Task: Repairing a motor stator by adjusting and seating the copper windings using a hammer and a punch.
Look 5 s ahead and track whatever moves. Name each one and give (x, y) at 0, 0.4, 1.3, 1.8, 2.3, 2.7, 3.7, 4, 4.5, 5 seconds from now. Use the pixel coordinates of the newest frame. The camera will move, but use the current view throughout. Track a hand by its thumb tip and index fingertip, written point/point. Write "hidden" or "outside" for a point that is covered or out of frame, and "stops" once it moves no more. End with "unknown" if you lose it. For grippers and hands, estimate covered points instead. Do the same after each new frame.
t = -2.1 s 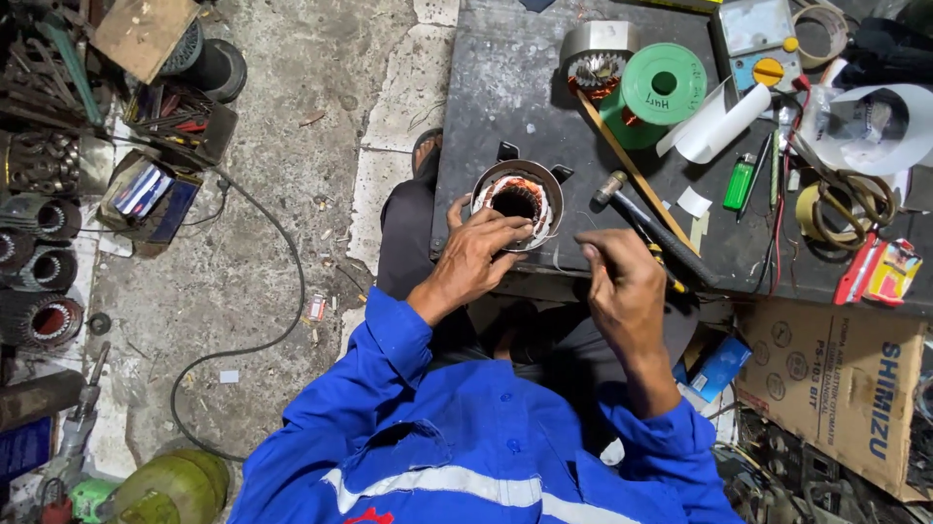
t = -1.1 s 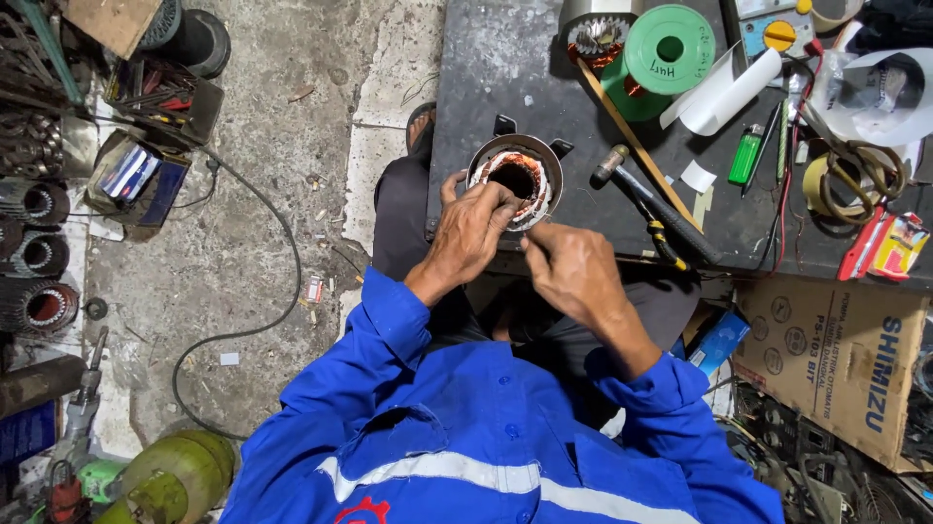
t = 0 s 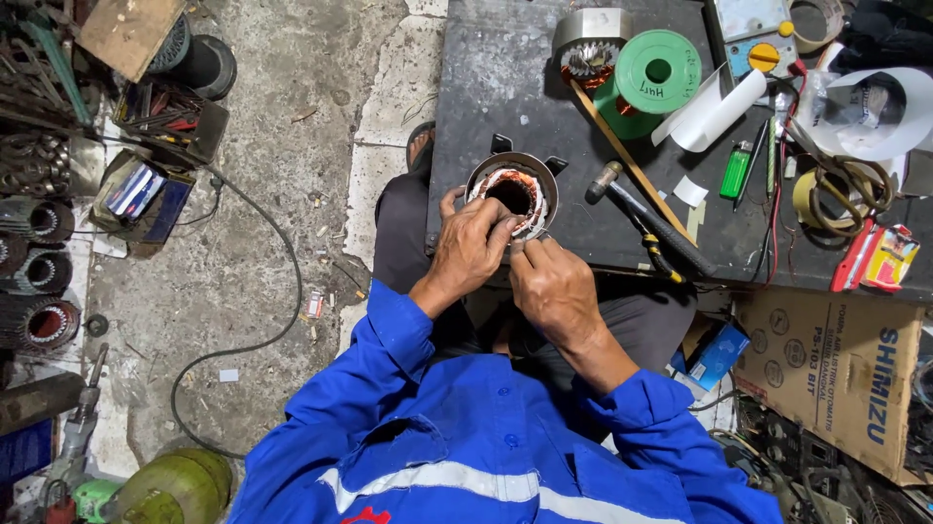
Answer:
white lacing string with copper wire needle: (522, 240) (552, 245) (547, 235) (543, 225) (541, 227) (534, 232) hidden hidden hidden (536, 147)
left hand: (514, 220)/(508, 226) (515, 220)/(510, 225) (523, 248)/(516, 223) (522, 247)/(514, 226) (522, 247)/(513, 228) (522, 247)/(513, 230) (518, 240)/(512, 240) stops
right hand: (515, 261)/(518, 255) (524, 268)/(525, 266) (573, 234)/(576, 231) (548, 214)/(558, 216) (547, 216)/(558, 214) (541, 238)/(546, 233) (533, 212)/(526, 209) (534, 215)/(540, 216) (513, 192)/(519, 193) (573, 74)/(575, 75)

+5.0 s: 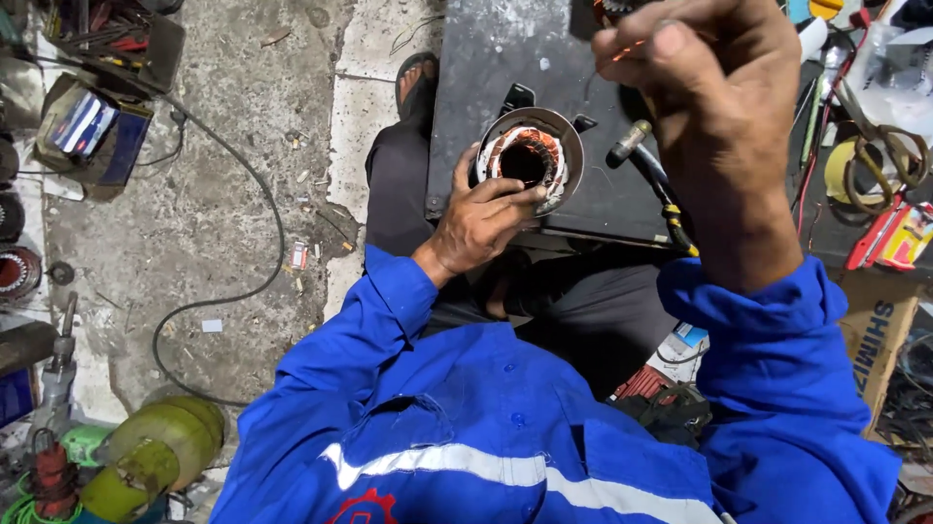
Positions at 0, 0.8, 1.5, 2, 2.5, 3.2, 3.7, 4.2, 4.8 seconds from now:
motor stator with copper windings in metal housing: (528, 160) (529, 160) (529, 160) (528, 159) (527, 158) (528, 154) (534, 159) (538, 157) (537, 143)
white lacing string with copper wire needle: (586, 124) (646, 192) (598, 176) (561, 182) (549, 183) (551, 177) (581, 140) (575, 123) (574, 117)
left hand: (535, 213)/(532, 205) (533, 211)/(546, 195) (531, 214)/(542, 202) (540, 218)/(543, 208) (538, 216)/(543, 208) (538, 216)/(540, 187) (543, 168)/(539, 172) (547, 161)/(543, 162) (546, 161)/(540, 163)
right hand: (652, 30)/(649, 29) (735, 125)/(742, 125) (615, 153)/(630, 156) (568, 190)/(575, 173) (554, 171)/(571, 187) (551, 174)/(568, 195) (600, 103)/(624, 96) (550, 210)/(561, 205) (548, 190)/(564, 179)

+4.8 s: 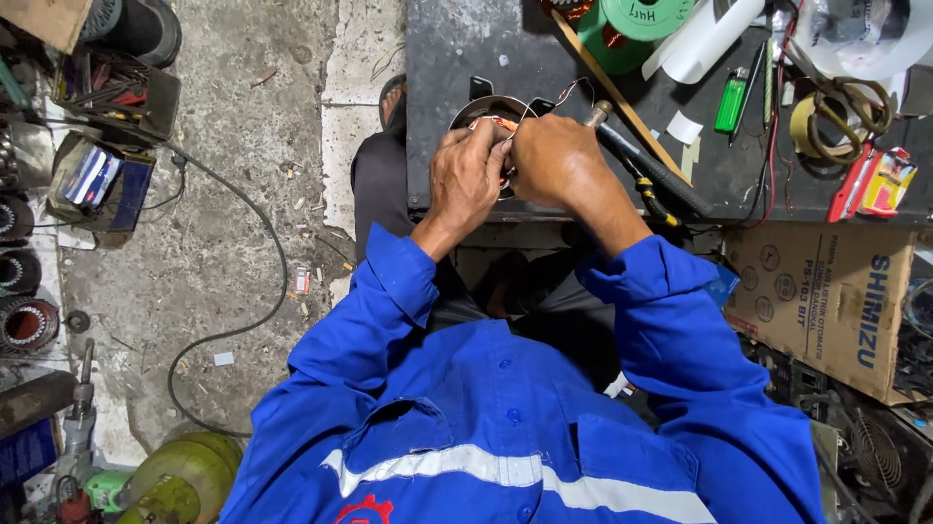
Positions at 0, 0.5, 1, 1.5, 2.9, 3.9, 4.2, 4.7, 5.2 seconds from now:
white lacing string with copper wire needle: (534, 102) (527, 112) (519, 121) (523, 116) (528, 136) (523, 156) (528, 151) (526, 155) (551, 156)
left hand: (510, 143)/(505, 147) (508, 145)/(505, 147) (512, 146)/(510, 145) (511, 147)/(511, 146) (516, 169)/(519, 172) (510, 168)/(518, 166) (507, 173)/(513, 165) (512, 173)/(510, 172) (492, 175)/(496, 181)
right hand: (519, 174)/(533, 162) (520, 186)/(529, 172) (548, 178)/(549, 168) (536, 184)/(542, 198) (530, 178)/(528, 180) (530, 174)/(528, 171) (530, 169)/(528, 171) (524, 172)/(525, 171) (572, 185)/(584, 176)

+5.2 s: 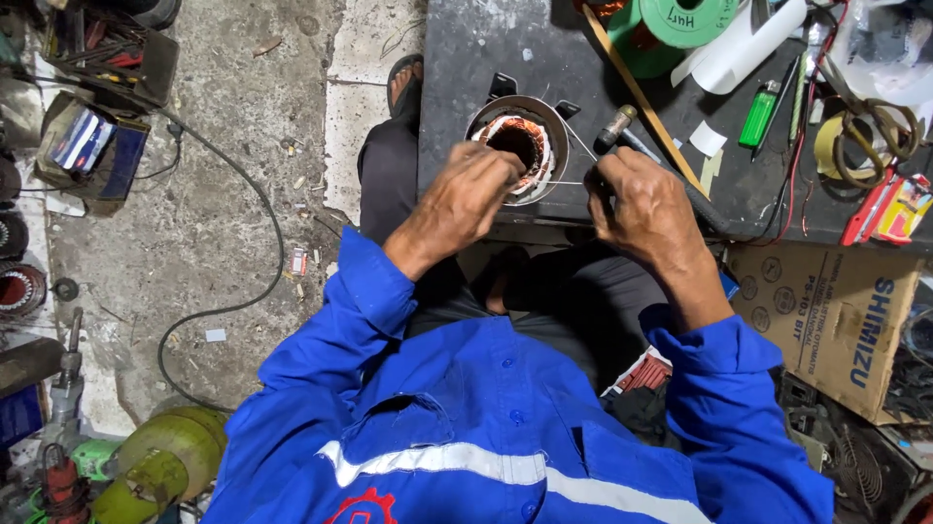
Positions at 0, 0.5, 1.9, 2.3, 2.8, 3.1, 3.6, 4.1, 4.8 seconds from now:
small hammer with black handle: (641, 148) (641, 148) (645, 149) (611, 164) (586, 191) (583, 191) (648, 156) (618, 153) (618, 153)
white lacing string with copper wire needle: (574, 163) (574, 145) (560, 154) (560, 154) (560, 154) (560, 154) (560, 154) (553, 160) (545, 169)
left hand: (512, 180)/(515, 186) (521, 191)/(509, 192) (524, 184)/(525, 181) (517, 150)/(519, 150) (516, 152)/(522, 151) (519, 152)/(520, 150) stops
right hand: (592, 192)/(605, 184) (594, 176)/(607, 158) (649, 171)/(665, 164) (623, 198)/(618, 169) (608, 209)/(584, 188) (611, 208)/(585, 189) (660, 182)/(659, 146) (558, 179)/(561, 156) (555, 187)/(563, 184)

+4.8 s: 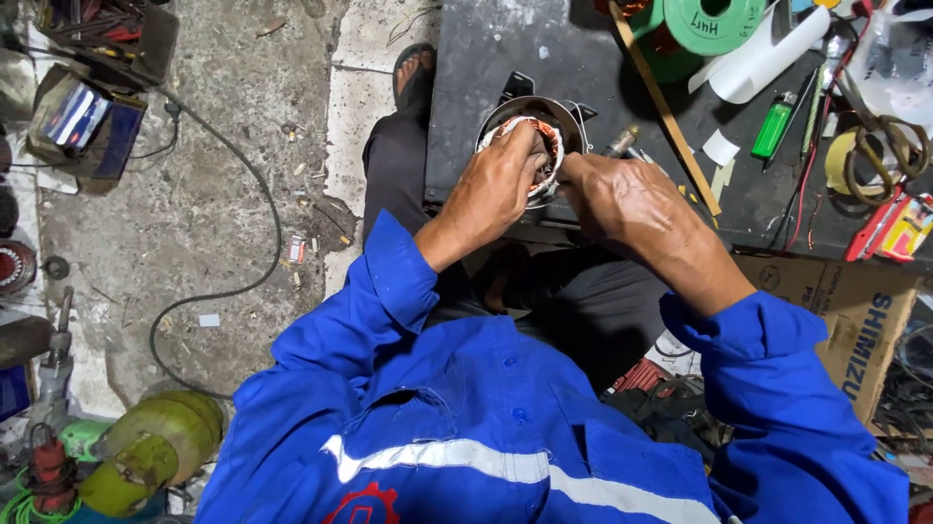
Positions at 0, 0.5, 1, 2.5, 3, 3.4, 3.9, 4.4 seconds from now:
white lacing string with copper wire needle: (563, 175) (588, 153) (594, 145) (590, 148) (590, 153) (600, 144) (544, 164) (540, 124)
left hand: (541, 157)/(536, 156) (551, 178)/(544, 179) (545, 176)/(544, 168) (545, 191)/(548, 185) (541, 187)/(540, 185) (538, 183)/(540, 187) (542, 188)/(543, 184) (535, 183)/(537, 186)
right hand: (570, 192)/(578, 189) (580, 198)/(561, 195) (576, 200)/(565, 196) (587, 195)/(551, 188) (599, 192)/(564, 190) (620, 186)/(612, 195) (541, 121)/(511, 83) (567, 147)/(569, 161)

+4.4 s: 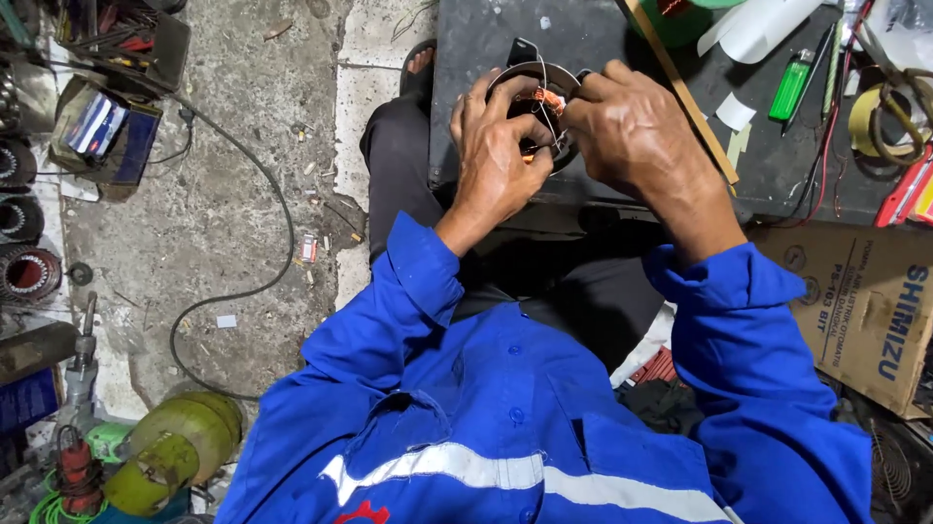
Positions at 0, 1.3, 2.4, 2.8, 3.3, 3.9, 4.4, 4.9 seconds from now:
white lacing string with copper wire needle: (544, 87) (552, 115) stops
right hand: (573, 114)/(576, 129) (577, 146)/(580, 138) (571, 133)/(571, 127) (571, 149)/(559, 137) (577, 145)/(568, 133) (575, 145)/(580, 135) (578, 139)/(580, 134) (561, 152)/(568, 130)

